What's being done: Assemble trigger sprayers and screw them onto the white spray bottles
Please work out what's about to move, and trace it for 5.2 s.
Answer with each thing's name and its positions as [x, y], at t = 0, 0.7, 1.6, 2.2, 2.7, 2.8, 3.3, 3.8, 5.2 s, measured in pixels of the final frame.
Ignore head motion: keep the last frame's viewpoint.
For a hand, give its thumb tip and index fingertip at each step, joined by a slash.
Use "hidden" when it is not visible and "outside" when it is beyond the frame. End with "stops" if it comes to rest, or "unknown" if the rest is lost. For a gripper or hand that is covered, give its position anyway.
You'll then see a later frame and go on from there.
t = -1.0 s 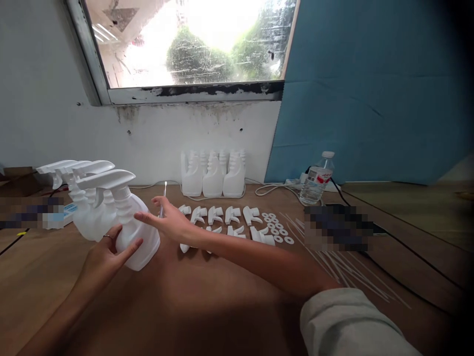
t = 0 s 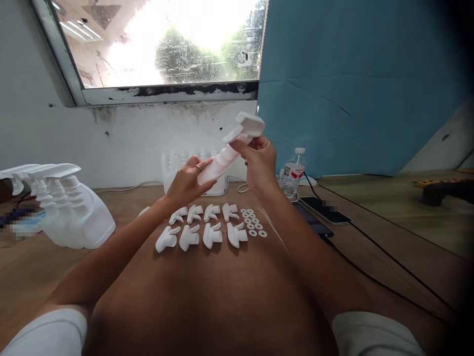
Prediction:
white spray bottle: [216, 168] hidden [220, 180] stops
white trigger sprayer: [248, 127] [374, 106] [390, 77] [269, 145] [212, 245] [208, 249] [205, 257] [203, 255] [199, 259]
clear-handled screwdriver: [259, 143] [314, 94] [357, 117] [295, 169] hidden hidden hidden [270, 215] [241, 252]
thin plastic dip tube: hidden [290, 140] [318, 172] [307, 201] [237, 205] [257, 194] [275, 196] hidden hidden
right hand: [231, 141]/[239, 137] [336, 103]/[313, 103] [361, 105]/[360, 118] [276, 150]/[268, 151] [238, 231]/[233, 218] [253, 207]/[247, 203] [279, 202]/[276, 199] [268, 228]/[271, 220] [232, 260]/[224, 259]

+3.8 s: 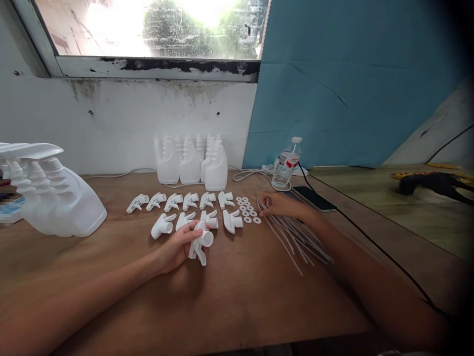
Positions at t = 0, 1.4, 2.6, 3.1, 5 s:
white trigger sprayer: [201, 240] [197, 244] [194, 241] [193, 239] [130, 211]
clear-handled screwdriver: [265, 202] [240, 237] [239, 243] [236, 260] [281, 217]
small white gasket ring: hidden hidden hidden [196, 234] [256, 221]
left hand: [204, 230]/[208, 229] [204, 231]/[203, 232] [200, 228]/[198, 228] [197, 227]/[196, 226] [139, 205]/[136, 202]
right hand: [262, 215]/[266, 207] [230, 244]/[222, 244] [224, 244]/[216, 249] [224, 258]/[209, 256] [265, 222]/[263, 227]

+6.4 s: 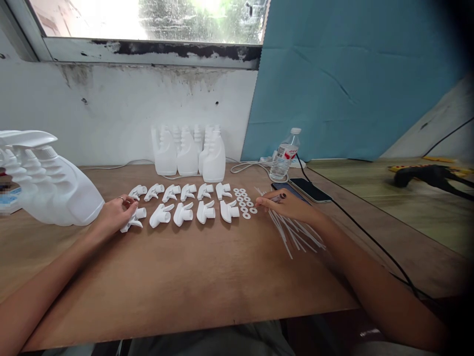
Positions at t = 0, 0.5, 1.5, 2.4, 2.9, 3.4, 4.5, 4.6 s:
right hand: [255, 200]/[257, 209] [254, 202]/[259, 212] [254, 197]/[253, 204] [254, 194]/[252, 200] [252, 197]/[251, 204] [251, 197]/[251, 205] unknown

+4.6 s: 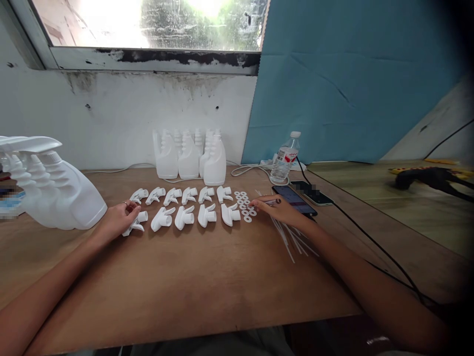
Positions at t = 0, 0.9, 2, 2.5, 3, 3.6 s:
clear-handled screwdriver: hidden [273, 201] [276, 199] [282, 196] [261, 163] [261, 120]
white spray bottle: [80, 195] [80, 195] [80, 195] [89, 192] [106, 187] [214, 177]
white trigger sprayer: [36, 145] [36, 145] [36, 145] [54, 126] [86, 90] [237, 101]

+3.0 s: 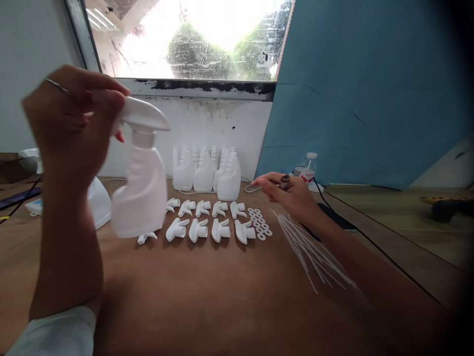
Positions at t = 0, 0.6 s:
clear-handled screwdriver: [281, 183] [284, 145]
white spray bottle: [141, 195] [233, 193]
white trigger sprayer: [141, 117] [262, 127]
left hand: [101, 85]/[106, 85] [231, 156]/[227, 129]
right hand: [259, 179]/[254, 187] [252, 144]/[261, 149]

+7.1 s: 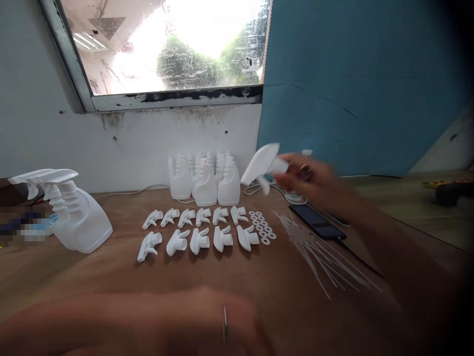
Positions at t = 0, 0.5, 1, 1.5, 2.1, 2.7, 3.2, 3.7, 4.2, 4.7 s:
clear-handled screwdriver: [304, 173] [246, 268] [265, 300] [295, 213] [274, 252] [268, 276] [258, 260] [259, 284] [247, 294] [245, 297]
white trigger sprayer: [263, 165] [223, 272] [225, 277] [216, 265] [209, 268] [216, 272] [212, 274] [208, 268] [209, 268] [211, 270]
thin plastic dip tube: [312, 222] [245, 261] [284, 247] [285, 202] hidden hidden hidden hidden hidden hidden
right hand: [276, 178]/[269, 172] [243, 271]/[231, 258] [239, 285]/[257, 288] [286, 212]/[290, 219] [258, 252]/[247, 258] [246, 265]/[259, 283] [241, 248]/[250, 263] [239, 280]/[234, 290] [235, 296]/[222, 289] [238, 301]/[231, 297]

